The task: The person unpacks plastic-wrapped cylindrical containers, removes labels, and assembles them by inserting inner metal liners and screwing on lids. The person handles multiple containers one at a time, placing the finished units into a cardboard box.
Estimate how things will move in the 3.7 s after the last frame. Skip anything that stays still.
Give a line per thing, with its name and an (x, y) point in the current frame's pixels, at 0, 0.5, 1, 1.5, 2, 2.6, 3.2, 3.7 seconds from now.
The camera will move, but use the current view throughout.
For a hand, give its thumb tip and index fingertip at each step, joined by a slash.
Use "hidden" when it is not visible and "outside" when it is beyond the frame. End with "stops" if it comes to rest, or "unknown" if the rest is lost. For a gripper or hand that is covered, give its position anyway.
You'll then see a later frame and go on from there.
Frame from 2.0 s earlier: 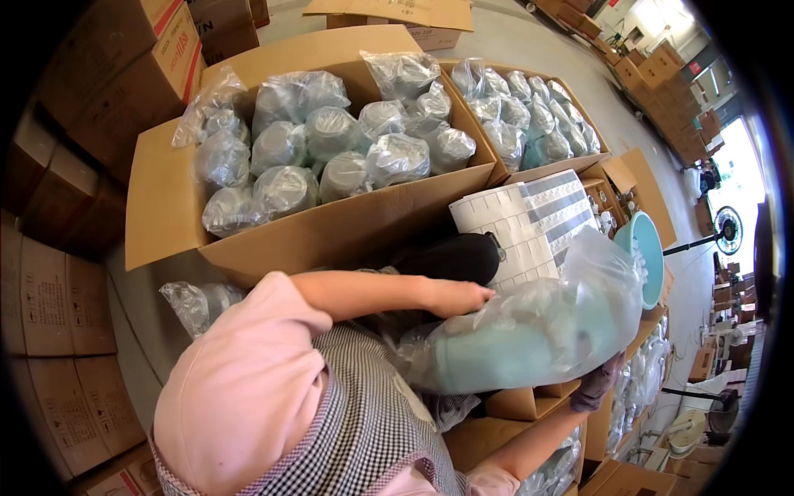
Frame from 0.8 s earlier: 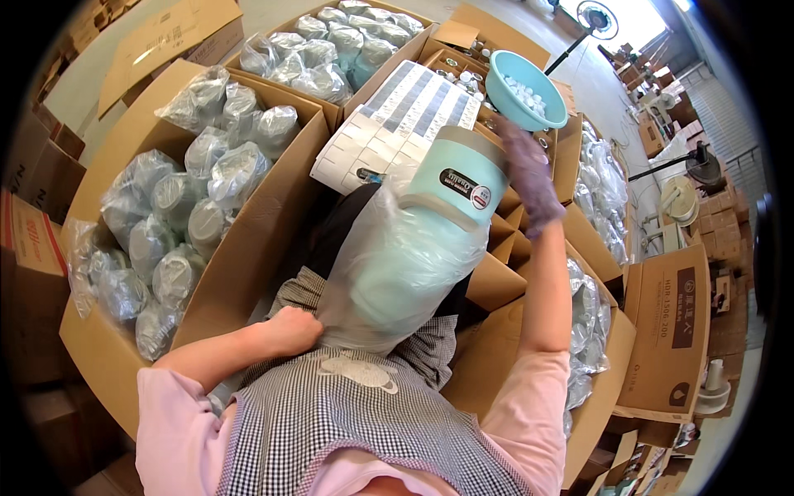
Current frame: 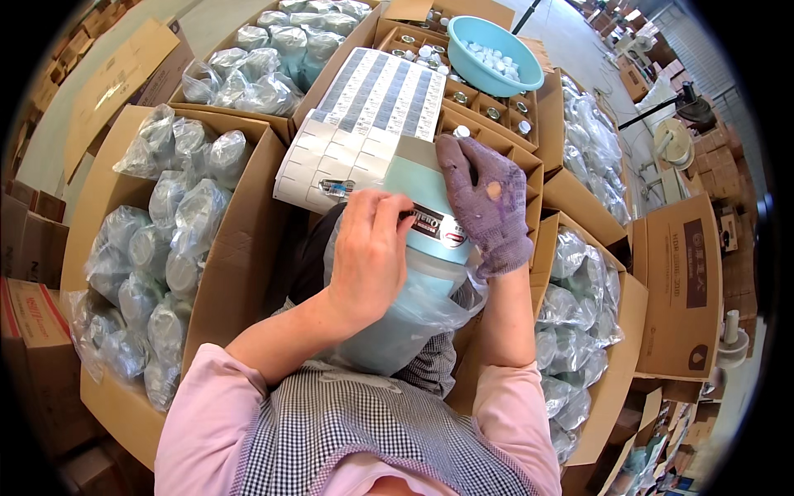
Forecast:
mint green thermos jug body: (416, 254) (422, 256) (419, 240) (421, 251) (435, 251) (458, 297) (431, 262) (429, 268)
clear plastic bag: (397, 316) (405, 319) (359, 265) (385, 298) (408, 308) (393, 344) (379, 335) (388, 343)
grey screw-on end cap: (424, 153) (440, 157) (439, 158) (454, 168) (475, 184) (552, 252) (466, 161) (462, 161)
black oval brand sticker: (435, 226) (444, 228) (371, 191) (339, 177) (336, 169) stops
left hand: (402, 218)/(407, 203) (415, 219)/(419, 204) (441, 315)/(448, 319) (334, 170)/(310, 154) (403, 157)/(417, 185) (428, 271)/(439, 232) (359, 308)/(361, 301) (433, 208)/(426, 194)
right hand: (450, 149)/(448, 149) (460, 156)/(459, 156) (461, 154)/(464, 157) (481, 166)/(478, 165) (524, 162)/(515, 155) (617, 213)/(591, 226) (506, 156)/(501, 171) (492, 164)/(497, 170)

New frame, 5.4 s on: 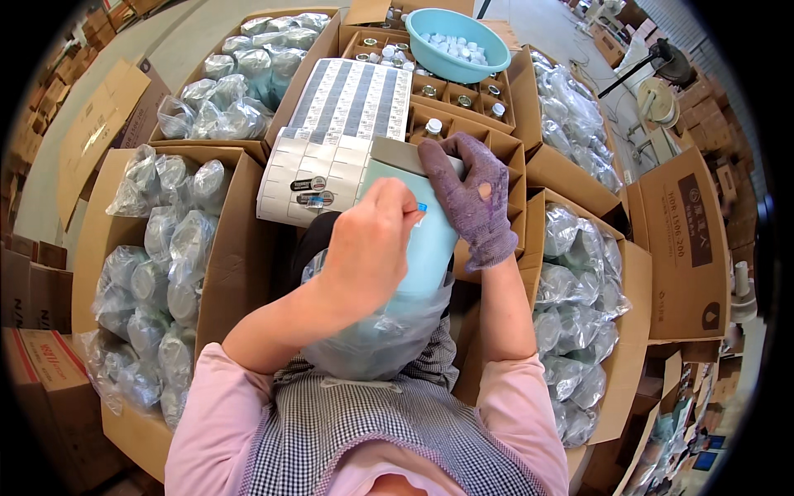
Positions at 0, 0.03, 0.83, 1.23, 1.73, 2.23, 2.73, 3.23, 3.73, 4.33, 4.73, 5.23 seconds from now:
mint green thermos jug body: (409, 267) (409, 266) (395, 257) (401, 256) (400, 249) (403, 232) (403, 232) (403, 232) (403, 232) (393, 241) stops
clear plastic bag: (376, 337) (376, 337) (359, 326) (350, 311) (347, 303) (310, 233) (310, 233) (310, 233) (310, 233) (376, 309) stops
grey screw-on end cap: (409, 156) (410, 156) (427, 159) (434, 162) (437, 161) (437, 151) (437, 151) (437, 151) (437, 151) (412, 137) (412, 139) (418, 142)
small blue and white barcode sticker: (419, 213) (419, 213) (300, 183) (317, 196) (309, 203) stops
grey and white barcode label: hidden hidden hidden hidden hidden hidden (325, 153) (325, 148) (296, 126) (411, 186) stops
left hand: (411, 215)/(402, 208) (412, 215)/(403, 208) (300, 178)/(292, 184) (324, 196)/(300, 185) (311, 140)/(306, 131) (317, 152)/(317, 146) (316, 151)/(316, 148) (310, 153)/(313, 148) (281, 124)/(282, 125) (392, 176)/(380, 170) (394, 174)/(387, 168) (393, 176)/(387, 169)
right hand: (424, 156)/(425, 150) (426, 157)/(425, 150) (444, 154)/(454, 161) (455, 156)/(459, 161) (455, 158)/(464, 161) (485, 113)/(468, 115) (338, 171)/(344, 144) (337, 170)/(345, 140) (487, 73)/(443, 78) (432, 160)/(419, 124) (432, 162)/(413, 126) (425, 179)/(412, 128)

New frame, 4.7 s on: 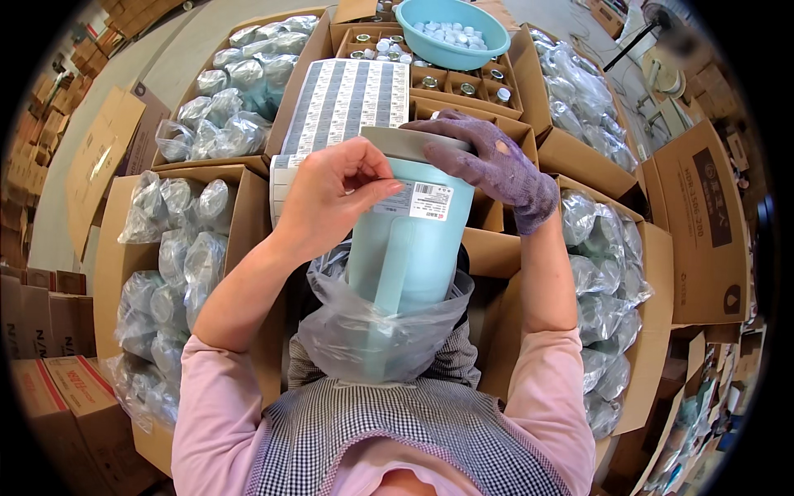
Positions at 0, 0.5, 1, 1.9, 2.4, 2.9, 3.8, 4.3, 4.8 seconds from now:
mint green thermos jug body: (402, 258) (403, 259) (401, 272) (396, 269) (401, 268) (396, 263) (390, 295) (391, 263) (398, 252)
clear plastic bag: (382, 337) (384, 336) (373, 340) (375, 340) (378, 336) (377, 340) (417, 350) (390, 337) (390, 337)
grey screw-on end cap: (412, 144) (418, 147) (426, 157) (422, 156) (425, 159) (429, 157) (403, 195) (425, 161) (435, 158)
grey and white barcode label: (414, 200) (415, 201) (428, 205) (412, 206) (423, 216) (418, 211) hidden hidden hidden
left hand: (394, 187)/(386, 182) (394, 189)/(386, 183) (410, 197)/(394, 185) (419, 210)/(384, 127) (411, 213)/(382, 133) (405, 185)/(373, 124) (396, 189)/(406, 177) (388, 176)/(380, 134) (400, 164)/(386, 117)
right hand: (434, 169)/(409, 133) (427, 191)/(409, 134) (440, 205)/(413, 137) (449, 219)/(408, 136) (443, 201)/(411, 138) (447, 234)/(409, 139) (485, 170)/(435, 198) (484, 121)/(442, 91) (477, 85)/(399, 90)

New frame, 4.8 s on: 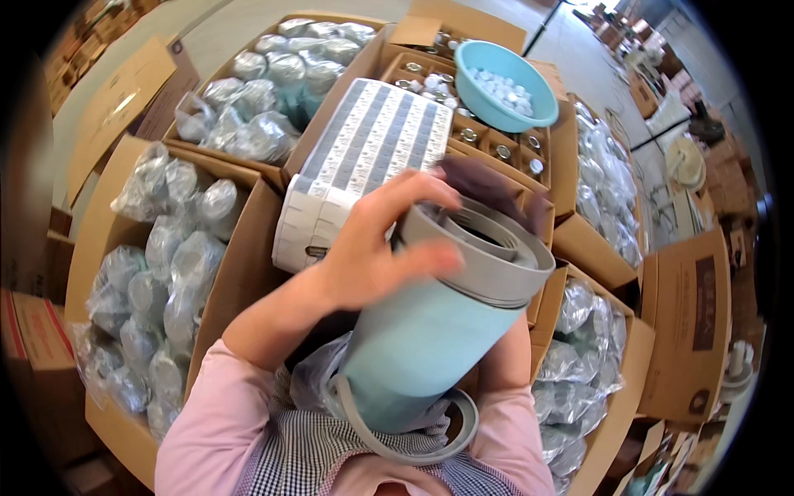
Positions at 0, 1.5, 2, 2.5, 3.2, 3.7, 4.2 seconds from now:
mint green thermos jug body: (419, 345) (416, 322) stops
grey screw-on end cap: (478, 248) (444, 180) (453, 187) (448, 182) (447, 184) (453, 187) (447, 181)
left hand: (456, 270)/(455, 208) (447, 227)/(445, 190) (442, 231)/(441, 191) (436, 223)/(435, 188) (448, 223)/(457, 195) stops
right hand: (546, 190)/(464, 163) (440, 215)/(469, 159) (444, 214)/(464, 171) (461, 196)/(461, 180) (442, 219)/(455, 183) (444, 227)/(467, 175) (442, 218)/(451, 180)

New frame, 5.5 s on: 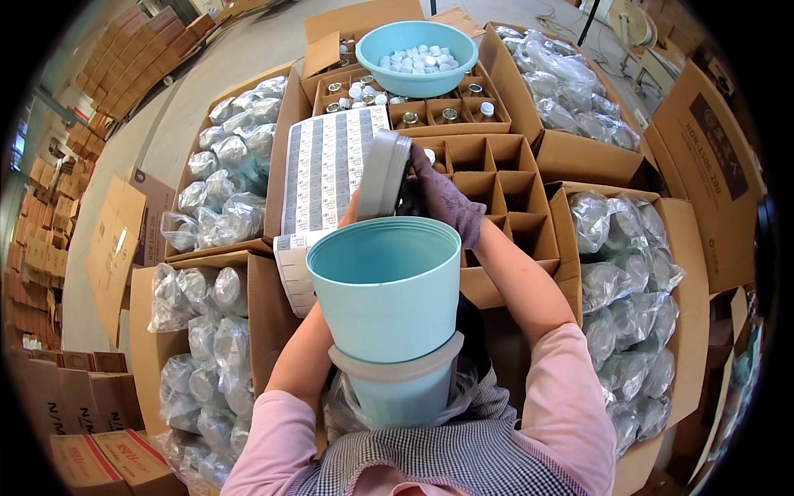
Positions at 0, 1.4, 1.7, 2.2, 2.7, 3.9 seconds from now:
grey screw-on end cap: (386, 176) (379, 181) (396, 185) (321, 184) (385, 195) (339, 185)
shiny silver thermos liner: (428, 157) (428, 157) (428, 157) (424, 167) (407, 121) (399, 240)
left hand: (393, 210)/(381, 177) (410, 233)/(389, 182) (400, 228)/(396, 189) (318, 203)/(275, 184) (356, 153)/(381, 174) (338, 198)/(328, 171)
right hand: (395, 209)/(396, 158) (384, 186)/(397, 146) (396, 208)/(384, 181) (419, 169)/(420, 149) (403, 109)/(402, 75) (406, 229)/(377, 216)

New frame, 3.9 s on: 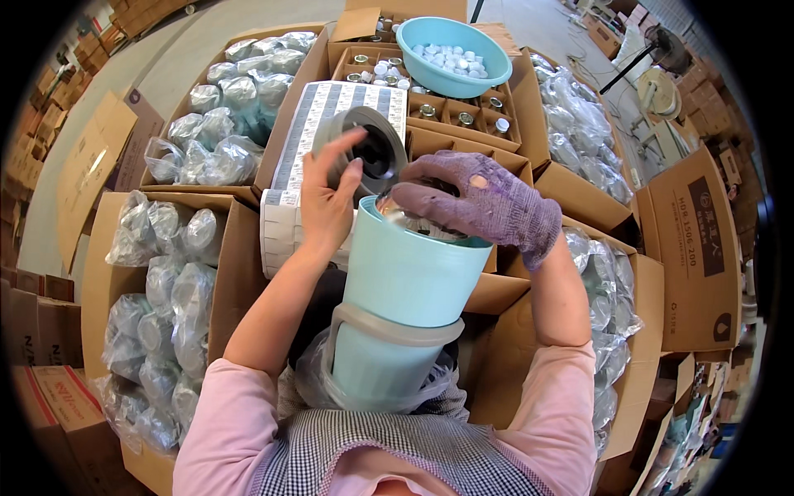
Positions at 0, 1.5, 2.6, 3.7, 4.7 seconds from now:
mint green thermos jug body: (403, 304) (403, 304) (402, 343) (391, 331) (384, 326)
grey screw-on end cap: (363, 150) (417, 207) (433, 252) (403, 226) (393, 226)
left hand: (359, 163)/(357, 133) (384, 226)/(399, 189) (435, 279)/(437, 254) (342, 209)/(378, 206) (284, 159)/(366, 151)
right hand: (426, 211)/(402, 191) (518, 162)/(471, 163) (417, 222)/(389, 200) (495, 170)/(417, 187) (476, 194)/(455, 142)

